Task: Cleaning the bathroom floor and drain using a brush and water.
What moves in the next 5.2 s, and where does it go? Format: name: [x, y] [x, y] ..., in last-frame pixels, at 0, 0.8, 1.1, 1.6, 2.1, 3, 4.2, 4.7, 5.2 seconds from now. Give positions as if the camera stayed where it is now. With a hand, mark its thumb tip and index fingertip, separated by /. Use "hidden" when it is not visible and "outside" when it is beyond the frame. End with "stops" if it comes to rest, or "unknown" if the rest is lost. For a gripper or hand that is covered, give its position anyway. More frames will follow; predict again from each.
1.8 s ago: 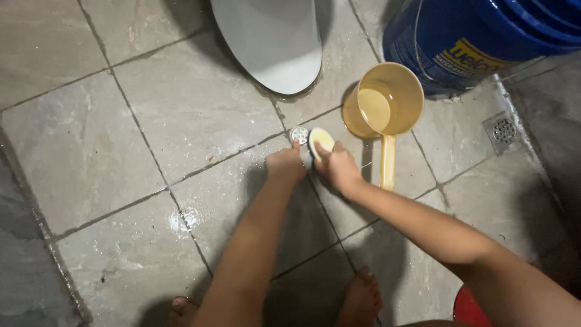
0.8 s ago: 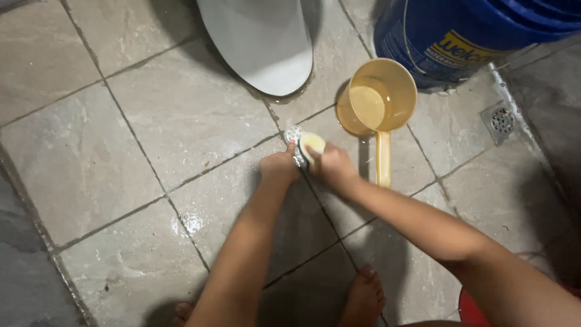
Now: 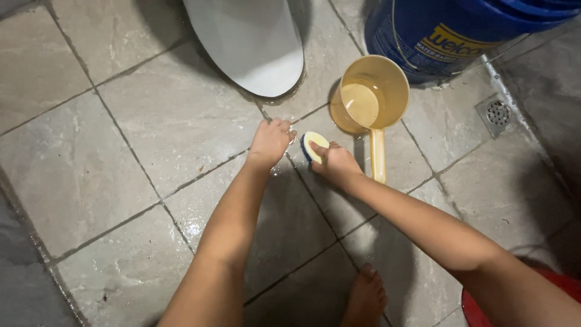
yellow scrub brush with blue bristles: [315, 148] [303, 132] [308, 153] [306, 151] [300, 155] [299, 133] [294, 131] [301, 130] [289, 123]
small round perforated drain cover: [289, 135] [286, 141] [287, 138] [287, 137] [284, 137] [282, 137] [279, 137] [281, 134] [278, 132]
left hand: [284, 141]/[293, 133] [286, 144]/[283, 142] [284, 151]/[286, 136] [283, 155]/[287, 136] [286, 148]/[282, 135] [285, 150]/[281, 135] [274, 152]/[281, 139] [274, 152]/[279, 138] [275, 147]/[278, 136]
right hand: [315, 164]/[311, 142] [302, 148]/[298, 127] [307, 169]/[303, 148] [308, 168]/[301, 149] [302, 172]/[294, 152] [293, 150]/[292, 129] [293, 145]/[288, 121] [303, 147]/[295, 126] [295, 139]/[285, 122]

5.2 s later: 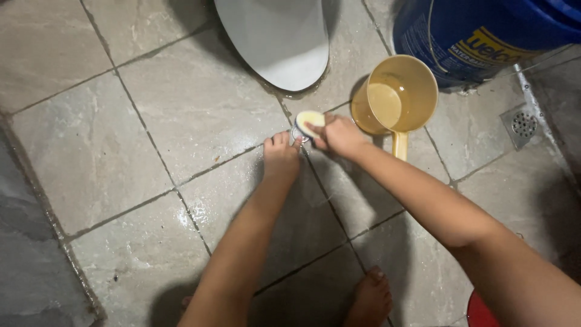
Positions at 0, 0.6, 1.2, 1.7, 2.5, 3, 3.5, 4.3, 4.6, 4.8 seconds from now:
yellow scrub brush with blue bristles: [311, 125] [313, 118] [324, 109] [324, 131] [312, 133] [300, 137] [298, 135] [305, 135] [318, 129] [310, 134]
small round perforated drain cover: [299, 134] [301, 135] [301, 134] [303, 136] [303, 143] hidden hidden [300, 146] stops
left hand: [296, 148]/[299, 137] [295, 151]/[298, 139] [295, 150]/[299, 138] [295, 155]/[299, 141] [300, 154]/[302, 146] [297, 163]/[294, 156] [300, 158]/[296, 157] [299, 160]/[294, 157] [297, 165]/[300, 147] [296, 164]/[300, 146]
right hand: [317, 142]/[307, 124] [317, 135]/[309, 117] [326, 126]/[318, 107] [327, 148]/[319, 129] [314, 150]/[308, 134] [300, 157]/[297, 136] [300, 153]/[294, 133] [305, 153]/[302, 139] [315, 149]/[316, 136] [310, 153]/[309, 138]

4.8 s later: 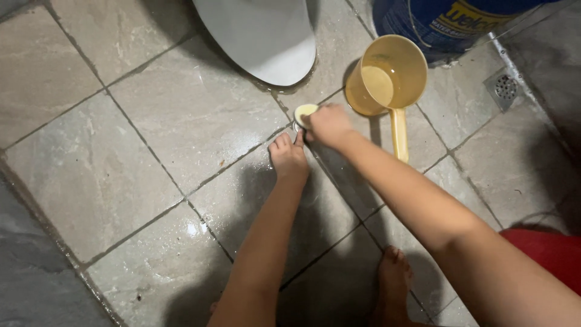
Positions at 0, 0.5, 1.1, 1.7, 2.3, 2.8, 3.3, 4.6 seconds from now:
yellow scrub brush with blue bristles: [309, 116] [316, 116] [333, 144] [319, 132] [317, 119] [311, 121] [321, 123] [325, 136]
yellow plastic water dipper: [389, 76] [389, 76] [389, 76] [389, 76] [389, 76] [389, 76] [389, 76] [379, 83]
left hand: [298, 149]/[299, 131] [298, 148]/[298, 131] [301, 130]/[309, 127] [297, 143]/[299, 135] [300, 143]/[302, 130] [297, 139]/[296, 133] [298, 132]/[294, 133] [295, 115]/[295, 104]
right hand: [311, 135]/[308, 121] [315, 132]/[312, 112] [331, 153]/[339, 137] [314, 146]/[318, 126] [309, 132]/[315, 113] [304, 134]/[314, 118] [312, 137]/[320, 116] [385, 110]/[392, 119]

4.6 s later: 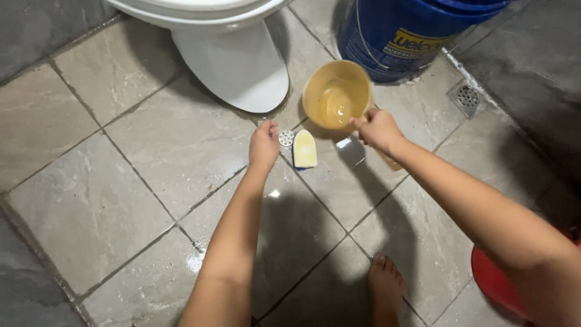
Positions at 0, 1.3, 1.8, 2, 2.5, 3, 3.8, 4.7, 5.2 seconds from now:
yellow scrub brush with blue bristles: [304, 150] [305, 147] [294, 153] [303, 132] [302, 147] [299, 151] [301, 144] [303, 142] [325, 152]
small round perforated drain cover: [286, 138] [282, 150] [281, 152] [284, 148] [281, 144] [282, 143] [281, 138] [283, 142] [293, 158]
left hand: [275, 134]/[274, 124] [269, 154]/[278, 142] [277, 154]/[275, 151] [276, 152]/[276, 153] [276, 151]/[277, 152] [276, 149]/[276, 149] [276, 147]/[276, 148] [279, 146]/[279, 147] [283, 157]/[288, 156]
right hand: [351, 120]/[360, 127] [292, 166]/[309, 144] [294, 169]/[290, 150] [299, 148]/[298, 129] [297, 164]/[295, 147] [293, 167]/[294, 149] [293, 159]/[296, 139] [295, 157]/[298, 139] [317, 165]/[322, 146]

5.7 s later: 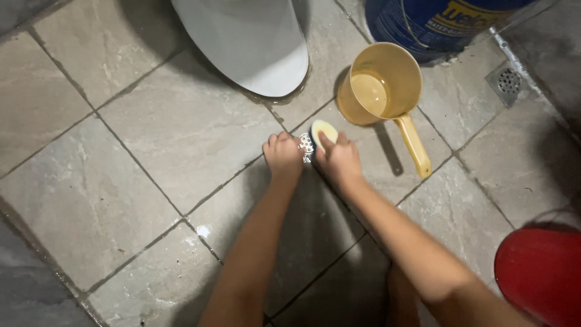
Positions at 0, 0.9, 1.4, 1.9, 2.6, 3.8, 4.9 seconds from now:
yellow scrub brush with blue bristles: [324, 137] [339, 135] [324, 142] [340, 123] [318, 111] [332, 113] [336, 81]
small round perforated drain cover: [305, 143] [307, 140] [305, 142] [311, 136] [291, 109] [292, 113] [309, 125]
left hand: [303, 150]/[299, 143] [299, 140]/[293, 131] [314, 150]/[295, 130] [305, 142]/[307, 128] [289, 108]/[289, 98] [296, 111]/[295, 99] [312, 129]/[300, 111]
right hand: [319, 151]/[320, 132] [332, 144]/[343, 132] [323, 147]/[328, 132] [341, 130]/[348, 109] [320, 127]/[319, 92] [332, 138]/[326, 106] [344, 87]/[345, 61]

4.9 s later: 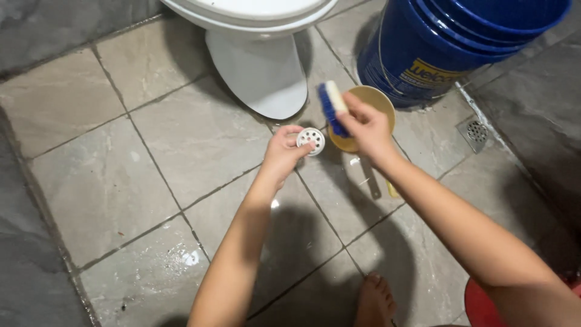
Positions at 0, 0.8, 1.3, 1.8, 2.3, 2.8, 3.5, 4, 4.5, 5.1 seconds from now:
yellow scrub brush with blue bristles: [334, 109] [321, 137] [343, 112] [327, 129] [328, 135] [331, 100] [325, 127] [329, 121] [329, 122] [311, 156]
small round perforated drain cover: [310, 142] [294, 128] [308, 129] [296, 124] [294, 119] [311, 137] [293, 117] [303, 127] [311, 135] [294, 137]
left hand: [313, 144]/[305, 130] [296, 126]/[293, 113] [308, 128]/[301, 112] [297, 122]/[283, 109] [300, 121]/[284, 109] [312, 139]/[303, 124] [294, 116]/[287, 108] [304, 125]/[299, 117] [312, 134]/[307, 124] [282, 138]/[289, 134]
right hand: [340, 114]/[343, 96] [321, 153]/[321, 118] [343, 123]/[349, 90] [326, 145]/[326, 113] [327, 152]/[330, 119] [334, 112]/[334, 83] [321, 143]/[325, 113] [323, 137]/[331, 104] [329, 136]/[329, 108] [310, 167]/[316, 149]

